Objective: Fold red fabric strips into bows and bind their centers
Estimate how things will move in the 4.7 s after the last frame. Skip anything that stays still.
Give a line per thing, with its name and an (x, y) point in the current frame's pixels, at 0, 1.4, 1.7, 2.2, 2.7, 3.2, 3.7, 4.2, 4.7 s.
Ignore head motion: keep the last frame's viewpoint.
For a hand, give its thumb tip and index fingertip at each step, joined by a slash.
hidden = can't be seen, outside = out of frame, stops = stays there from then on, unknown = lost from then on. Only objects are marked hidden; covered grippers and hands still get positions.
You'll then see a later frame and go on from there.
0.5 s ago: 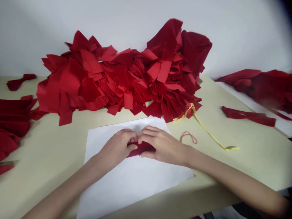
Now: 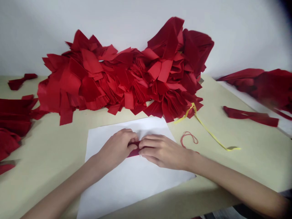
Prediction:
red fabric strip: (136, 149) (140, 149) (139, 144) (139, 144) (138, 141) (137, 149) stops
left hand: (134, 143)/(135, 149) (134, 145)/(136, 147) (132, 139)/(135, 145) (131, 154)/(135, 149) (131, 156)/(135, 152) (131, 154)/(135, 159) (132, 148)/(136, 156) (132, 147)/(132, 158) (130, 143)/(134, 150)
right hand: (145, 153)/(142, 156) (145, 144)/(143, 146) (143, 139)/(143, 142) (145, 149)/(147, 148) (145, 150)/(145, 149) (140, 154)/(140, 156) (140, 154)/(139, 154) (140, 150)/(138, 152) (141, 145)/(139, 147)

